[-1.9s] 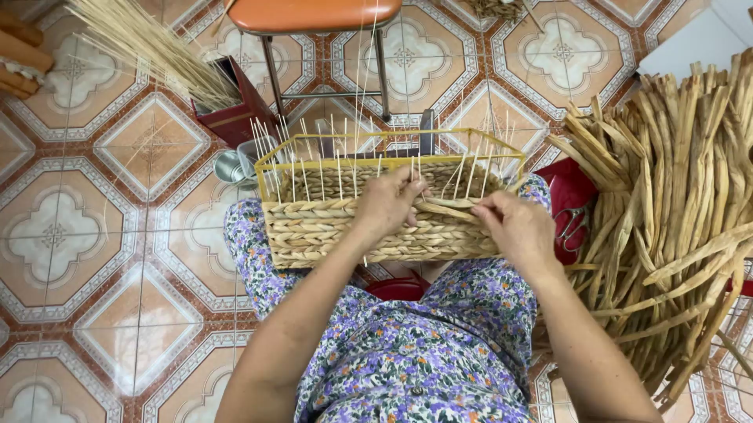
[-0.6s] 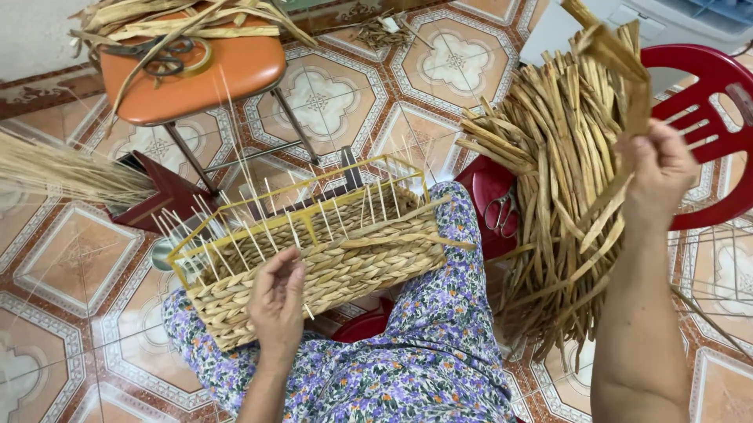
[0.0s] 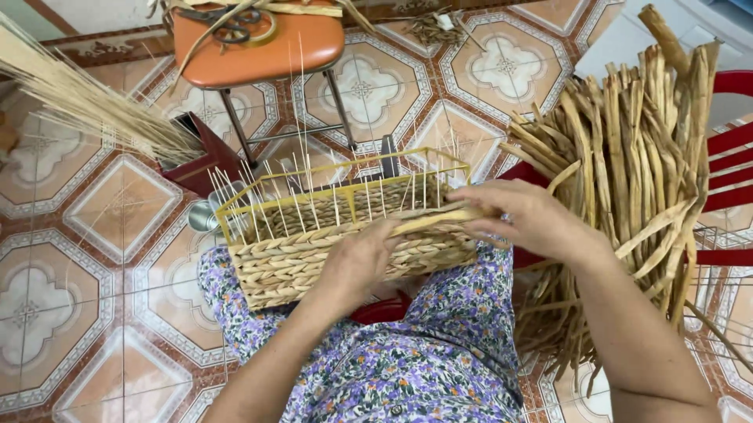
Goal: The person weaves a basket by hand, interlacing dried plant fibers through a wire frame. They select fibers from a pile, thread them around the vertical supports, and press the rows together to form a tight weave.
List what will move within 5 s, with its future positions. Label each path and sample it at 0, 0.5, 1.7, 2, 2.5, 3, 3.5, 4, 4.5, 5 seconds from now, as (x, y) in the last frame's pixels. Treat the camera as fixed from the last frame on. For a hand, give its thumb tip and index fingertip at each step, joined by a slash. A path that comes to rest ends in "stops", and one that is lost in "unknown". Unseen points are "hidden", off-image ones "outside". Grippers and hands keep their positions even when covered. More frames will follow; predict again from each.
dried plant fiber strand: (453, 215) (427, 260) (493, 332) (518, 308) (493, 292) (454, 232) (419, 257) (416, 243) (475, 235) (415, 219)
left hand: (400, 240)/(402, 221) (411, 227)/(422, 203) (366, 367)/(380, 354) (378, 351)/(367, 343) (387, 291)/(379, 279) (388, 256)/(390, 242) (380, 241)/(380, 223) (376, 226)/(371, 219) (378, 213)/(371, 208) (404, 219)/(398, 216)
right hand: (469, 230)/(449, 198) (450, 289)/(443, 291) (607, 289)/(605, 296) (654, 267)/(660, 275) (410, 299)/(412, 276) (475, 242)/(477, 236) (412, 222)/(408, 214) (395, 215)/(398, 205) (392, 220)/(397, 207) (420, 214)/(422, 208)

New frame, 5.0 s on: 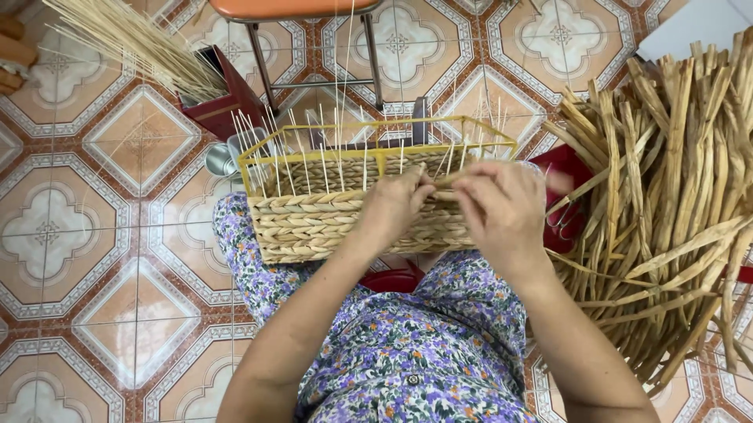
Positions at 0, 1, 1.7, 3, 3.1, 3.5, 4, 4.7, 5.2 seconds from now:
woven basket with yellow wire frame: (376, 200) (378, 197) (377, 199) (356, 197) (370, 193) (379, 196) (383, 200) (377, 197) (380, 194)
dried plant fiber strand: (449, 195) (502, 236) (529, 163) (454, 199) (470, 195) (525, 214) (482, 199) (478, 233) (476, 216)
left hand: (436, 194)/(430, 191) (425, 177)/(430, 176) (443, 187)/(436, 189) (413, 180)/(419, 184) (412, 177)/(416, 168) (447, 180)/(446, 177) (452, 190)/(447, 184) (459, 182)/(458, 182) (462, 188)/(465, 179)
right hand: (459, 189)/(463, 184) (486, 196)/(501, 190) (457, 204)/(461, 196) (472, 204)/(485, 203) (491, 199)/(505, 188) (463, 227)/(471, 215) (478, 197)/(476, 188) (499, 189)/(494, 186) (484, 207)/(504, 185)

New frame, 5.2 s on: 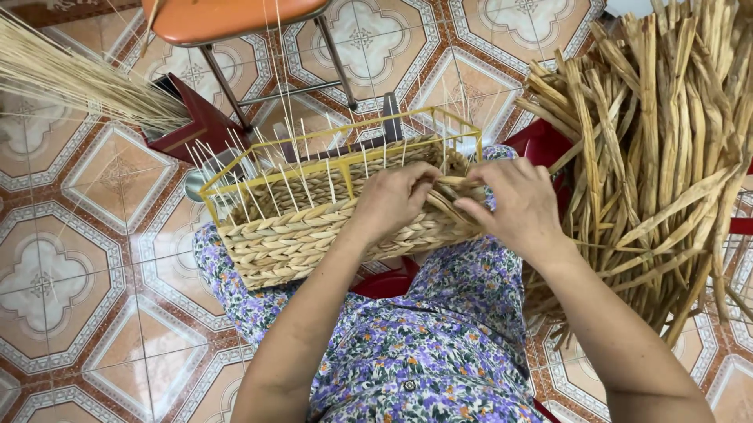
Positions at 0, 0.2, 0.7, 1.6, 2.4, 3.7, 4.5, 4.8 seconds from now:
dried plant fiber strand: (453, 211) (452, 211) (456, 214) (498, 150) (475, 185) (471, 204) (490, 215) (490, 213)
left hand: (435, 185)/(437, 175) (432, 179)/(434, 178) (429, 178)/(429, 151) (433, 182)/(438, 180) (445, 181)/(450, 176) (448, 184)/(447, 177) (461, 164)/(466, 169) (417, 185)/(421, 161)
right hand: (460, 202)/(476, 177) (463, 196)/(474, 185) (469, 236)/(477, 221) (481, 172)/(471, 163) (497, 185)/(500, 156) (474, 175)/(472, 163) (485, 187)/(490, 181) (544, 157)/(542, 147)

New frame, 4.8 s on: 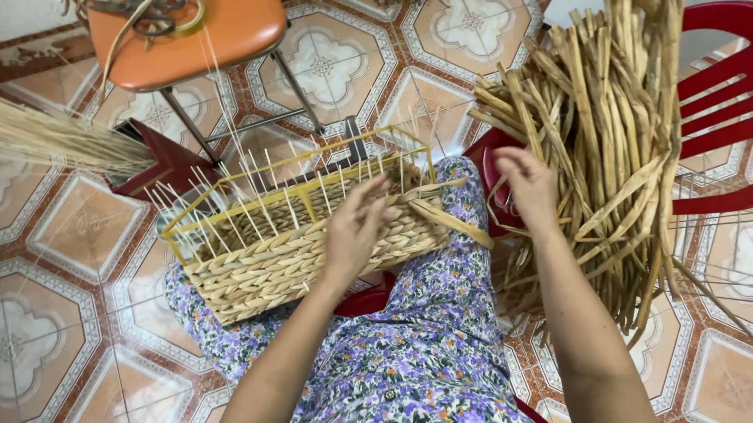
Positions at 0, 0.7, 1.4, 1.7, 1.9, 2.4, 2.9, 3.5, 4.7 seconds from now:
woven basket with yellow wire frame: (308, 233) (308, 233) (308, 233) (308, 233) (308, 233) (308, 233) (308, 233) (304, 216) (305, 211)
dried plant fiber strand: (453, 223) (453, 223) (453, 223) (453, 223) (453, 223) (453, 223) (453, 223) (453, 223) (430, 205)
dried plant fiber strand: hidden (519, 114) (431, 297) (471, 287) (469, 295) (450, 302) (575, 296) (453, 174) (466, 178)
left hand: (382, 201)/(384, 178) (381, 245)/(388, 232) (390, 272)/(402, 251) (424, 321)/(403, 317) (419, 343)/(402, 353) (356, 344)/(372, 330) (434, 321)/(445, 306) (415, 183)/(414, 166) (414, 168)/(409, 158)
right hand: (500, 162)/(498, 153) (555, 156)/(550, 148) (399, 305)/(389, 306) (432, 300)/(456, 311) (420, 334)/(436, 334) (517, 283)/(509, 286) (622, 273)/(618, 244) (466, 184)/(458, 170) (439, 223)/(449, 211)

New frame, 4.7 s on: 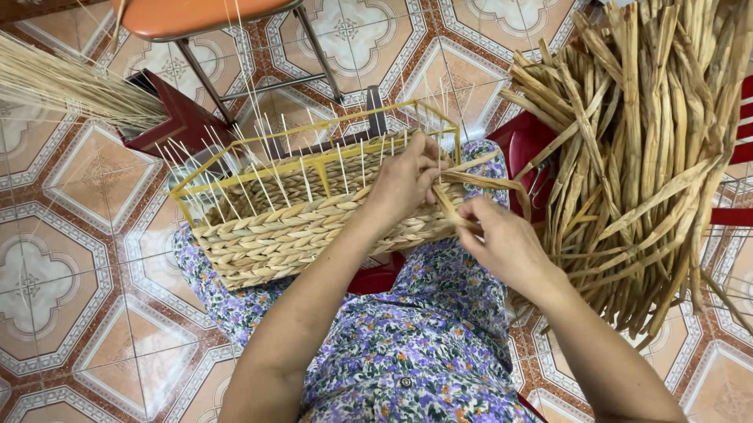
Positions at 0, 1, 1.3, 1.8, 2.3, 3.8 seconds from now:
dried plant fiber strand: (494, 183) (498, 130) (488, 142) (475, 137) (503, 153) (539, 143)
left hand: (438, 168)/(434, 156) (450, 172)/(442, 171) (452, 174)/(450, 174) (450, 170)/(444, 178) (446, 174)/(452, 169) (308, 215)/(313, 201)
right hand: (459, 228)/(471, 217) (470, 164)/(466, 159) (466, 166)/(460, 153) (464, 165)/(460, 161) (478, 156)/(475, 149) (592, 154)/(578, 165)

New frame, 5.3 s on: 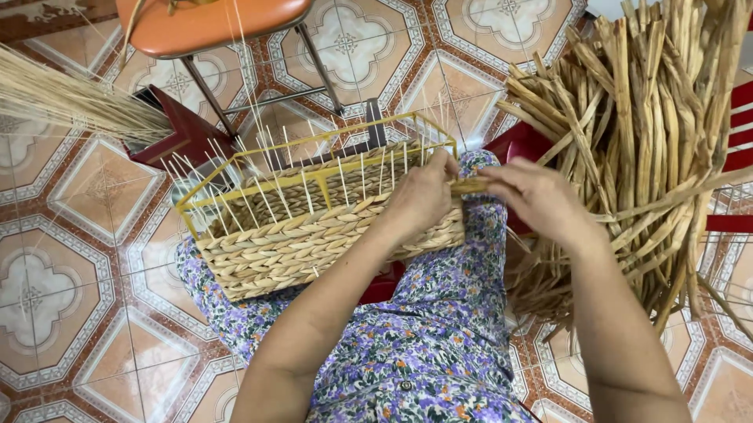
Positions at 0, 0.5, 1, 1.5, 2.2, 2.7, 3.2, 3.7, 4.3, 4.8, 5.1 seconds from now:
woven basket with yellow wire frame: (324, 217) (324, 217) (322, 212) (323, 216) (348, 198) (347, 247) (319, 280) (343, 255) (345, 249) (336, 252) (322, 264)
dried plant fiber strand: (588, 216) (604, 213) (582, 194) (606, 202) (465, 148) (408, 312) (388, 374) (399, 367) (384, 404) (384, 295) (330, 305)
left hand: (444, 185)/(450, 171) (470, 180)/(458, 170) (448, 166)/(456, 161) (469, 178)/(453, 169) (297, 164)/(264, 189) (246, 300)/(244, 288) (257, 326)/(249, 319) (267, 310)/(260, 301) (261, 309)/(261, 300) (278, 297)/(266, 297) (269, 314)/(281, 289)
right hand: (486, 195)/(478, 172) (472, 175)/(465, 159) (473, 209)/(477, 185) (466, 171)/(462, 161) (489, 189)/(481, 177) (449, 211)/(431, 188) (470, 217)/(471, 202) (310, 316)/(283, 284) (321, 376)/(286, 353) (436, 395)/(377, 386) (352, 315)/(335, 276)

